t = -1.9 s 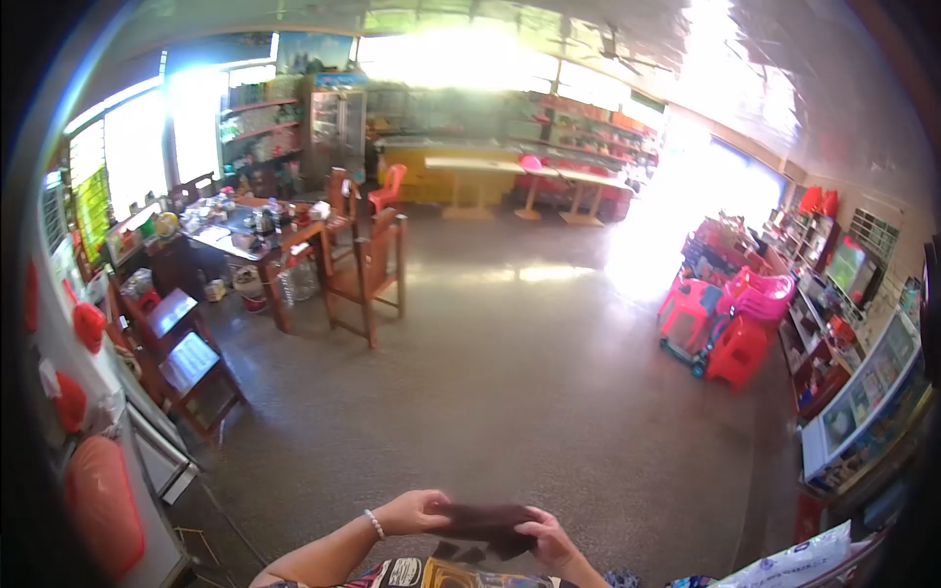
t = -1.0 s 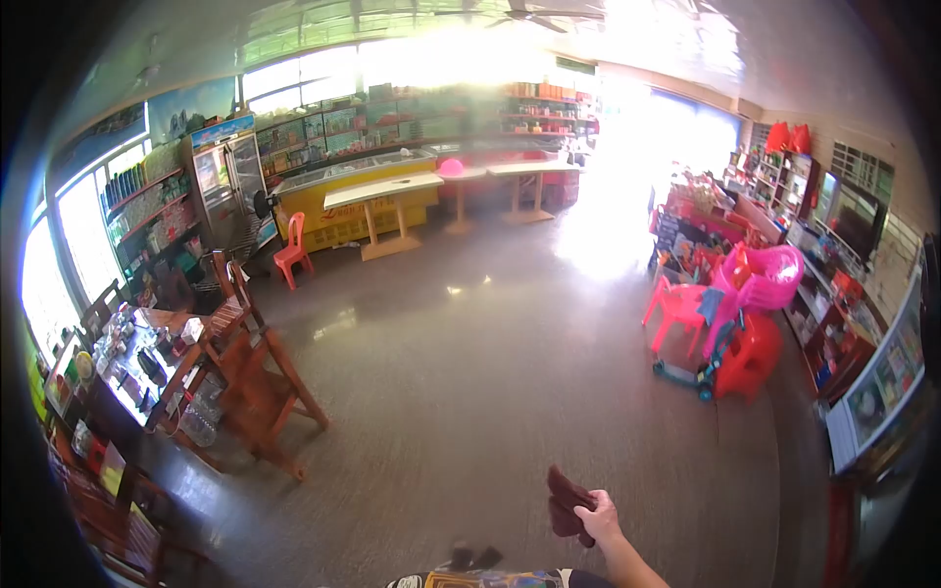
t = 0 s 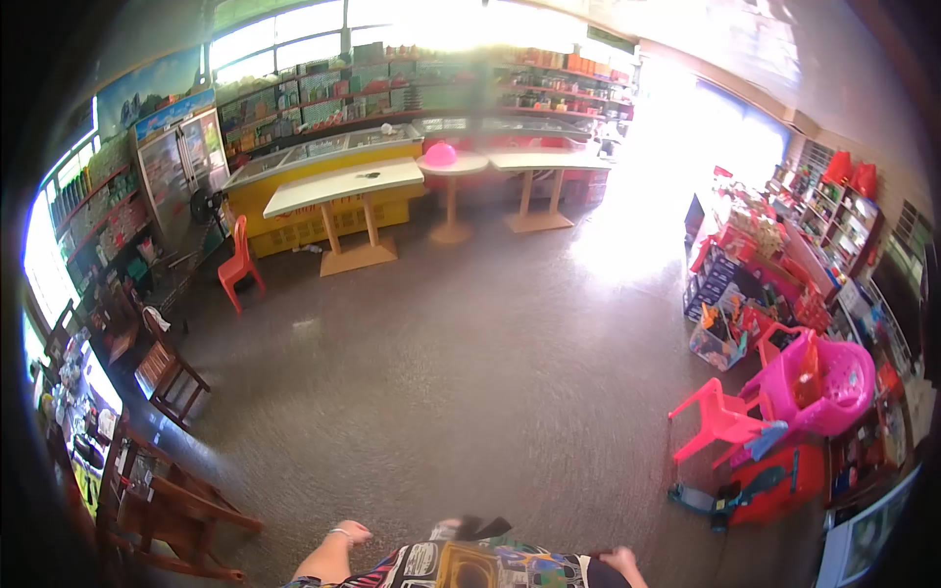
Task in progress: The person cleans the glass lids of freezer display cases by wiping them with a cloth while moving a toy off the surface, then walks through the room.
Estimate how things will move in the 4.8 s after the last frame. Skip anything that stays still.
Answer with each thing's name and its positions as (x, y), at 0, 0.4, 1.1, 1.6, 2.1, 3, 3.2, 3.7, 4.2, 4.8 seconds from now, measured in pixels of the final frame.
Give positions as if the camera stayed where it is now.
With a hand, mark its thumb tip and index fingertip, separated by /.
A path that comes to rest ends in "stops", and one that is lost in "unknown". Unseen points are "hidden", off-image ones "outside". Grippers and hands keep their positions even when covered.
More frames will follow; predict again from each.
dark brown cloth: (594, 556) (592, 406) (631, 294) (602, 219) hidden hidden hidden (661, 165) (652, 151) (643, 138)
left hand: (370, 535)/(367, 536) (415, 391)/(411, 396) (491, 258)/(487, 265) (513, 208)/(510, 212) unknown
right hand: (598, 559)/(605, 552) (610, 412)/(617, 414) (631, 289)/(636, 296) (612, 217)/(616, 222) unknown

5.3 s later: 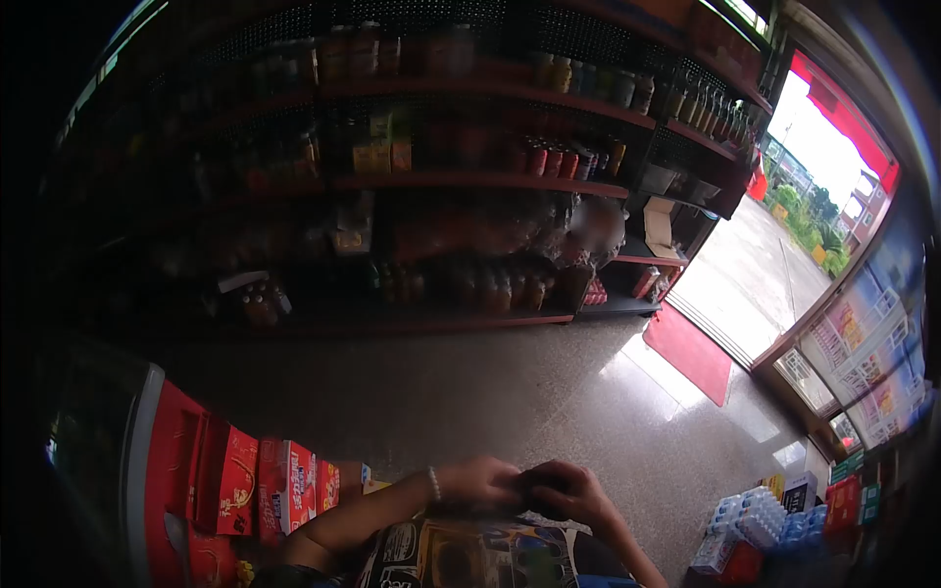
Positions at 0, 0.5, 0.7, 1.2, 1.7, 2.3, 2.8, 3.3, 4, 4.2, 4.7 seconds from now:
dark brown cloth: (535, 485) (378, 315) (326, 345) (220, 324) (146, 339) (146, 420) (93, 410) (104, 486) (142, 443) (144, 523) (126, 542)
left hand: (515, 501)/(531, 482) (361, 326)/(361, 323) (313, 352)/(311, 348) (214, 350)/(211, 348) (141, 359)/(138, 364) (161, 437)/(164, 457) stops
right hand: (535, 489)/(529, 475) (409, 323)/(408, 312) (351, 323)/(348, 318) (230, 295)/(226, 296) (140, 318)/(137, 324) (156, 419)/(146, 432) (91, 414)/(87, 409) (108, 494)/(103, 498) (146, 444)/(146, 460) (148, 524)/(148, 540) (123, 541)/(124, 553)

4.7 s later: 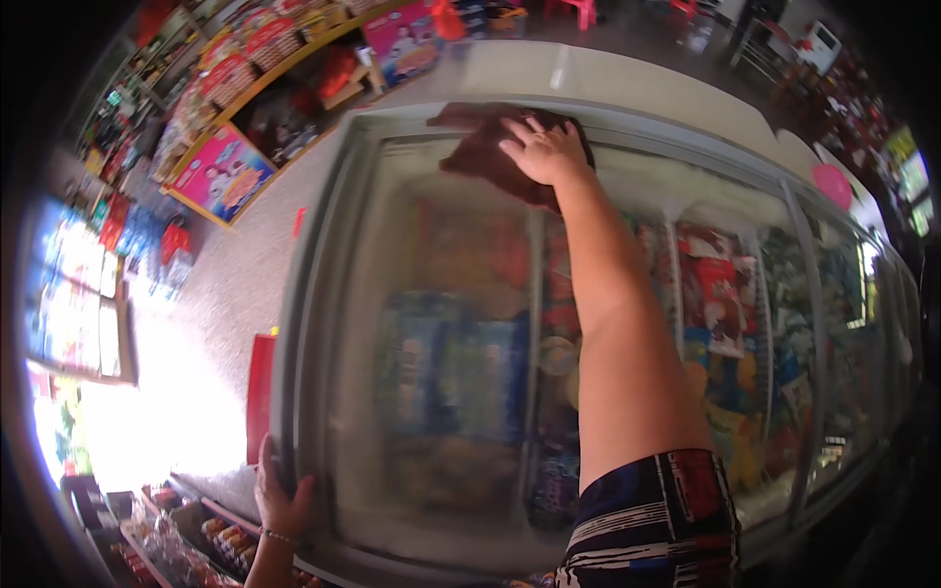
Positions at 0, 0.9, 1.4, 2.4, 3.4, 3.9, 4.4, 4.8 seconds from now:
dark brown cloth: (512, 150) (792, 349) (707, 473) (783, 340) (430, 414) (796, 348) (810, 487) (863, 401)
left hand: (310, 481)/(265, 437) (310, 477)/(268, 434) (310, 474)/(271, 434) (428, 565)/(390, 546) (474, 569)/(437, 550) (456, 567)/(431, 548) (449, 552)/(421, 536) (687, 559)/(689, 543)
right hand: (506, 142)/(513, 119) (792, 354)/(804, 330) (688, 453)/(721, 432) (779, 327)/(795, 304) (420, 463)/(385, 421) (782, 353)/(792, 329) (811, 495)/(822, 477) (862, 412)/(869, 401)

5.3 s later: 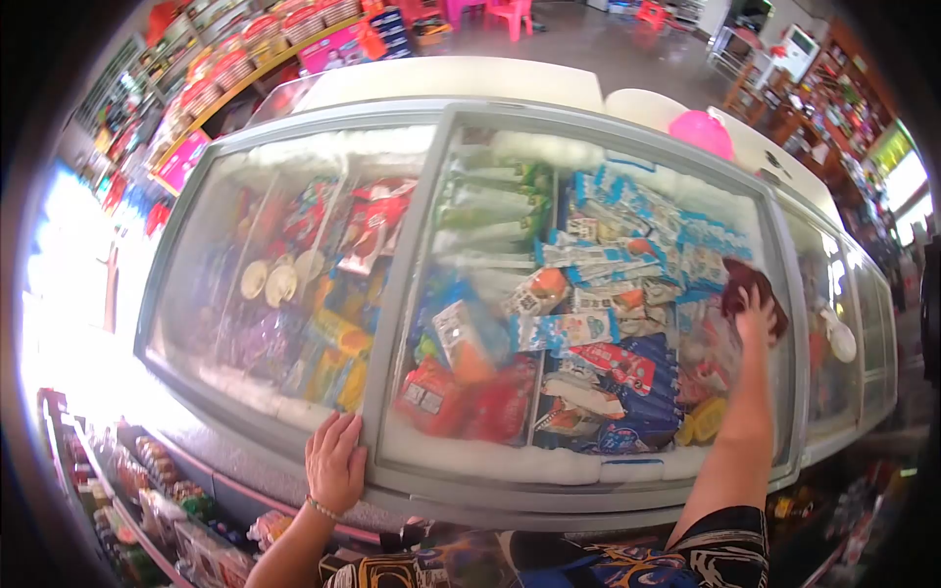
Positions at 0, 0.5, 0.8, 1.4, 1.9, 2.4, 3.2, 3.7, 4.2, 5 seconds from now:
dark brown cloth: (751, 298) (391, 356) (393, 421) (479, 131) (702, 179) (766, 296) (524, 438) (781, 375) (758, 215) (688, 318)
left hand: (361, 451)/(357, 419) (332, 445)/(312, 411) (335, 448)/(303, 411) (370, 453)/(344, 413) (372, 442)/(353, 403) (369, 452)/(344, 414) (348, 442)/(325, 409) (340, 436)/(316, 415) (667, 469)/(659, 437) (686, 469)/(656, 442)
right hand: (736, 307)/(752, 288) (395, 399)/(380, 359) (392, 440)/(374, 400) (470, 132)/(481, 115) (703, 192)/(710, 177) (754, 285)/(768, 284) (522, 468)/(525, 432) (773, 383)/(789, 362) (756, 214)/(762, 203) (688, 349)/(676, 317)

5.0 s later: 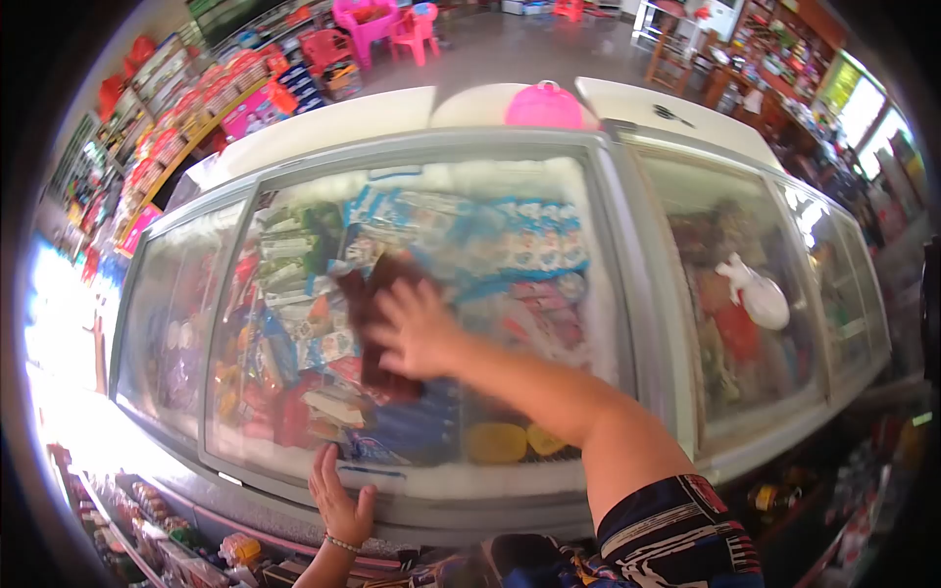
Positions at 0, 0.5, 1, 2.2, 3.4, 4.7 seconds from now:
dark brown cloth: (388, 323) (622, 436) (710, 351) (707, 364) (663, 154) (731, 220)
left hand: (374, 485)/(332, 449) (368, 486)/(341, 452) (566, 492)/(567, 468) (710, 475)/(708, 451) (705, 455)/(704, 434) (710, 466)/(711, 443)
right hand: (386, 357)/(375, 325) (651, 452)/(647, 439) (694, 371)/(699, 339) (705, 388)/(698, 367) (670, 156)/(666, 147) (738, 229)/(732, 210)

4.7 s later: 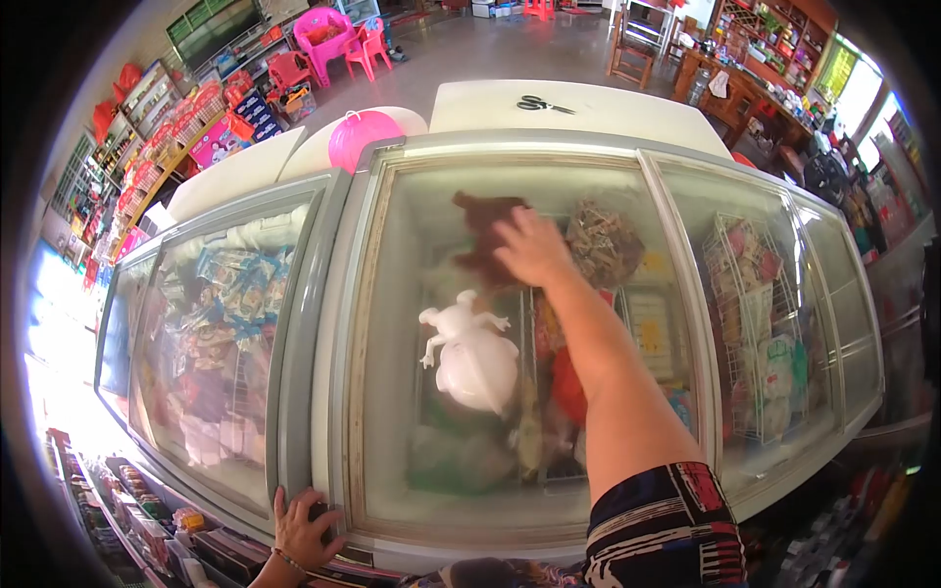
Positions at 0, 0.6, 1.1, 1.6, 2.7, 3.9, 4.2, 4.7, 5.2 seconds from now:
dark brown cloth: (496, 238) (590, 447) (569, 258) (422, 492) (554, 367) (502, 521) (660, 487) (419, 478) (655, 484)
white, yellow and red plastic toy figure: (472, 357) (475, 353) (304, 390) (255, 450) (246, 486) (353, 379) (366, 355) (376, 350) (374, 352)
left hand: (342, 542)/(337, 520) (507, 415)/(488, 341) (264, 412)/(277, 378) (200, 474)/(232, 447) (199, 514)/(227, 484) (295, 395)/(342, 390) (317, 368)/(357, 366) (336, 371)/(363, 371) (379, 519)/(381, 507)
right hand: (503, 250)/(508, 222) (565, 490)/(596, 442) (546, 284)/(565, 247) (449, 521)/(422, 491) (549, 385)/(559, 345) (546, 545)/(526, 544) (667, 512)/(666, 501) (411, 518)/(409, 485) (624, 501)/(664, 477)

